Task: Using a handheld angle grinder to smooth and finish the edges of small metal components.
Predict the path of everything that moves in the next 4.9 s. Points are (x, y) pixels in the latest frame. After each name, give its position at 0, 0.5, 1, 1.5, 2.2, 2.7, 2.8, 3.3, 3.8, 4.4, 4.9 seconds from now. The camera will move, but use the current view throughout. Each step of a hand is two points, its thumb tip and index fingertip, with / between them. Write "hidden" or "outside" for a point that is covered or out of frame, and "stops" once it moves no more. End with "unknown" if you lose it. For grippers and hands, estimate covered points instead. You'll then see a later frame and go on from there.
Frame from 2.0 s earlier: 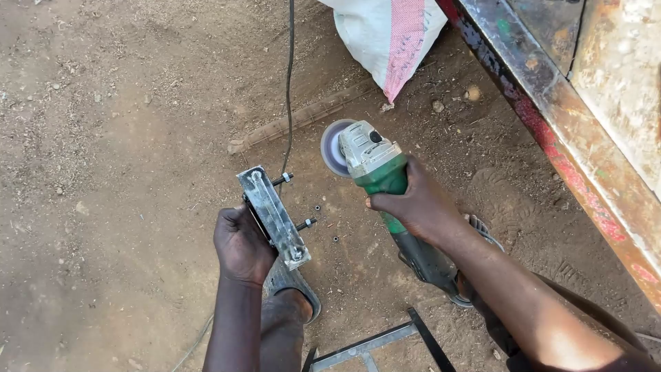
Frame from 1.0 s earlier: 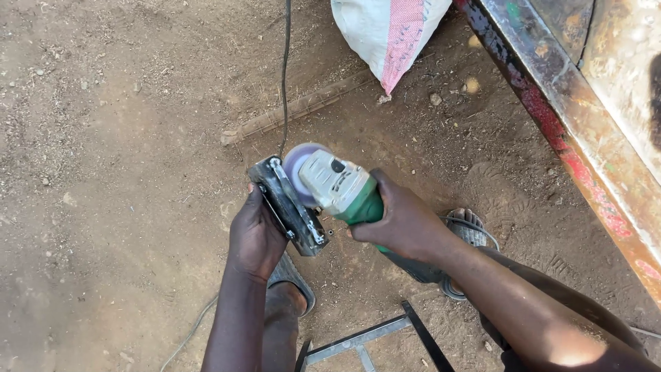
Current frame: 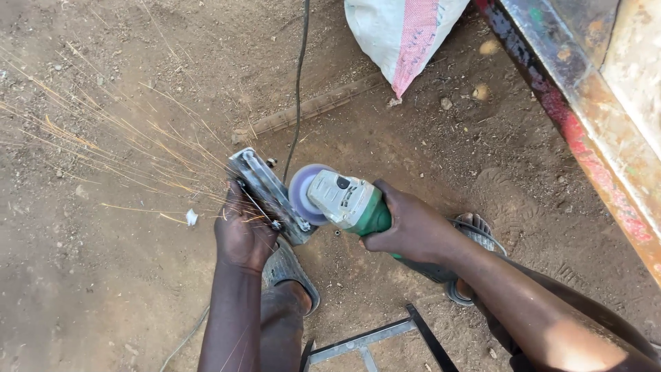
green angle grinder: (370, 212) (366, 245) (377, 223) (386, 234) (381, 240) (383, 238) (386, 235) (385, 208) (376, 217) (381, 227) (375, 219)
steel angle bracket with bolts: (271, 196) (241, 187) (241, 185) (266, 189) (274, 192) (258, 189) (255, 190) (264, 191) (249, 194) (276, 205) (240, 189)
left hand: (231, 176)/(255, 168) (202, 181)/(221, 160) (172, 186)/(214, 166) (235, 194)/(256, 175) (263, 195)/(270, 181) (211, 190)/(226, 177) (207, 193)/(220, 180) (208, 179)/(226, 171) (179, 183)/(218, 171) (232, 179)/(271, 179) (158, 189)/(215, 161)
right hand: (366, 243)/(362, 206) (365, 278)/(348, 236) (371, 241)/(366, 216) (377, 233)/(361, 224) (370, 241)/(354, 228) (372, 240)/(364, 226) (373, 238)/(366, 224) (372, 213)/(375, 191) (369, 243)/(363, 208) (373, 252)/(362, 211) (367, 254)/(364, 212)

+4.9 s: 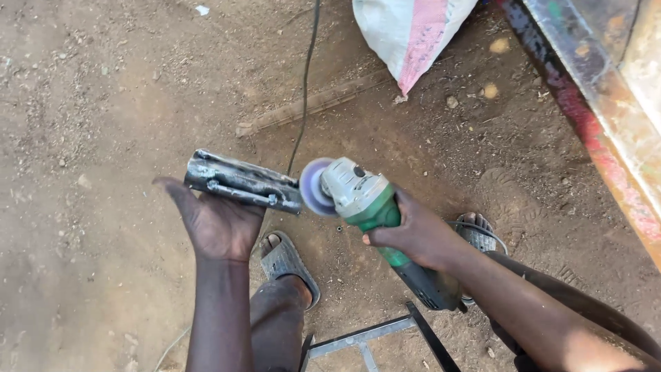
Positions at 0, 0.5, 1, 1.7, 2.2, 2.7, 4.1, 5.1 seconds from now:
green angle grinder: (379, 214) (369, 213) (369, 207) (370, 206) (399, 181) (395, 182) (400, 213) (406, 194)
steel angle bracket with bolts: (244, 182) (258, 184) (244, 188) (255, 186) (288, 208) (316, 206) (290, 174) (258, 186)
left hand: (162, 180)/(219, 154) (223, 165)/(249, 158) (217, 173)/(227, 174) (217, 171)/(242, 173) (254, 171)/(277, 182) (327, 214)/(316, 204) (292, 190)/(294, 183) (240, 179)/(242, 171)
right hand: (370, 248)/(367, 207) (361, 247)/(373, 205) (357, 238)/(373, 197) (361, 238)/(376, 198) (377, 199)/(401, 166) (379, 206)/(400, 168) (388, 218)/(384, 201) (391, 197)/(400, 181)

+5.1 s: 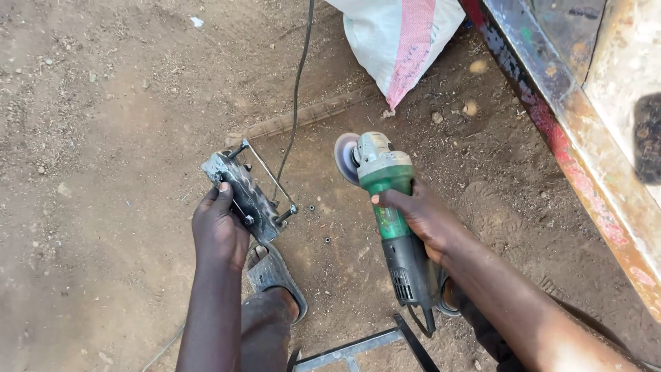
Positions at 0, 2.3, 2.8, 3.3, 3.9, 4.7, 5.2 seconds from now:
green angle grinder: (389, 202) (438, 207) (424, 205) (423, 217) (407, 197) (365, 238) (367, 234)
steel angle bracket with bolts: hidden outside outside (295, 93) (278, 178) (280, 201) (289, 214)
right hand: (374, 204)/(384, 189) (426, 209)/(417, 204) (410, 222)/(414, 200) (408, 224)/(408, 201) (386, 208)/(393, 189) (350, 243)/(348, 210) (353, 246)/(350, 218)

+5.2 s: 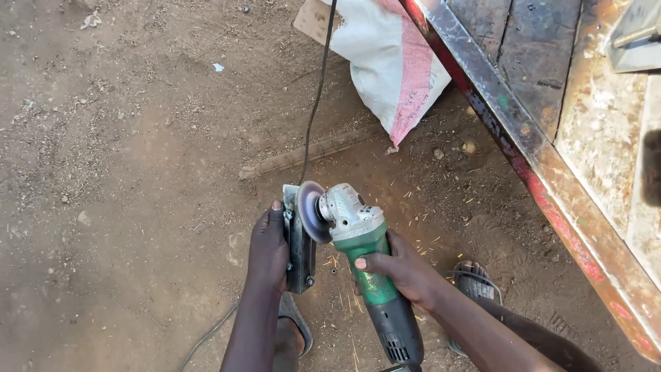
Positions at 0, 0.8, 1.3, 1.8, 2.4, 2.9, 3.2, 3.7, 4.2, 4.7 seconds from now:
green angle grinder: (369, 258) (368, 263) (381, 229) (361, 255) (361, 250) (363, 262) (362, 262) (363, 261) (367, 254) (370, 249)
steel angle bracket with bolts: (299, 240) (289, 236) (302, 234) (286, 242) (289, 243) (287, 236) (279, 235) (282, 232) (291, 239) (285, 230)
left hand: (276, 203)/(292, 215) (266, 200)/(286, 207) (278, 202)/(297, 213) (270, 217)/(283, 219) (275, 215)/(289, 217) (277, 213)/(290, 215) (273, 206)/(286, 209) (281, 224)/(292, 223) (278, 220)/(293, 223) (264, 206)/(283, 211)
right hand: (357, 268)/(354, 244) (356, 274)/(350, 246) (366, 242)/(374, 216) (356, 288)/(348, 241) (357, 288)/(347, 241) (356, 297)/(350, 245) (356, 302)/(348, 255) (357, 299)/(347, 252) (362, 287)/(351, 243) (363, 282)/(353, 237)

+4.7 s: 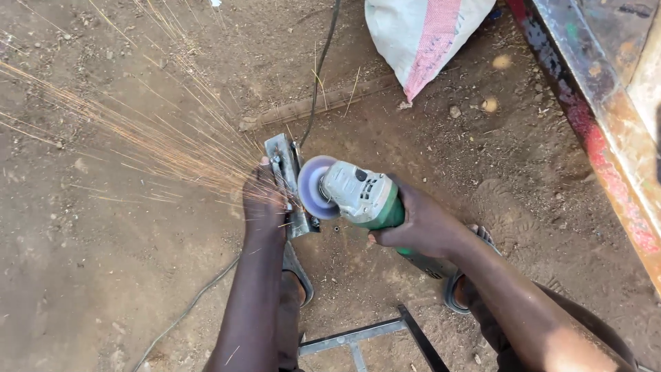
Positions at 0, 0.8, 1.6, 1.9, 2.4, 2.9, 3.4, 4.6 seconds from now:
green angle grinder: (382, 209) (377, 215) (375, 229) (374, 225) (379, 211) (377, 212) (372, 216) (413, 173)
steel angle bracket with bolts: (290, 186) (254, 176) (243, 171) (254, 174) (281, 178) (280, 184) (269, 176) (313, 198)
left hand: (268, 160)/(288, 166) (219, 154)/(238, 167) (210, 142)/(228, 157) (227, 140)/(244, 156) (256, 151)/(274, 161) (258, 161)/(275, 164) (257, 150)/(276, 159) (302, 167)/(314, 183)
right hand: (373, 243)/(364, 195) (369, 250)/(363, 203) (369, 263)/(358, 224) (365, 260)/(353, 216) (366, 246)/(360, 197) (368, 248)/(362, 199) (362, 253)/(359, 207) (396, 198)/(412, 158)

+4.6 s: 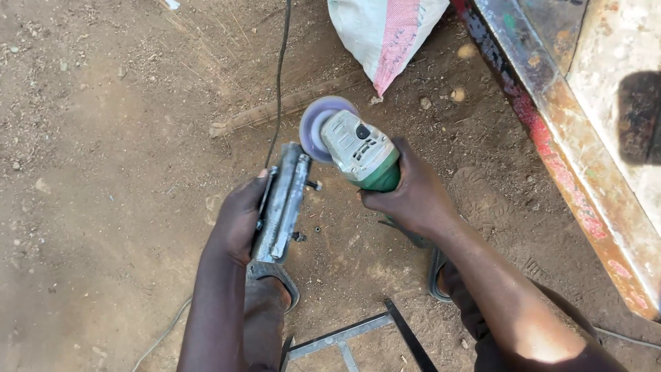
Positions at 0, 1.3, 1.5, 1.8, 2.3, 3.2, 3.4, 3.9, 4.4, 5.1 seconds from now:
green angle grinder: (379, 172) (387, 169) (380, 174) (371, 177) (381, 171) (361, 198) (361, 210) (364, 232) (395, 172) (381, 183)
steel angle bracket with bolts: (281, 204) (285, 193) (292, 190) (302, 208) (304, 203) (276, 175) (261, 168) (221, 158) (290, 183) (315, 208)
left hand: (267, 172)/(281, 187) (258, 165)/(283, 178) (235, 165)/(300, 171) (247, 171)/(307, 183) (249, 170)/(309, 188) (206, 174)/(283, 154) (184, 174)/(264, 146) (211, 173)/(215, 139) (282, 218)/(290, 165) (310, 223)/(323, 179)
right hand: (362, 198)/(377, 156) (369, 193)/(385, 149) (362, 199)/(381, 158) (354, 208)/(374, 167) (362, 197)/(382, 158) (355, 228)/(354, 186) (358, 241)/(352, 200) (371, 265)/(360, 222) (380, 195)/(389, 157) (371, 212)/(373, 166)

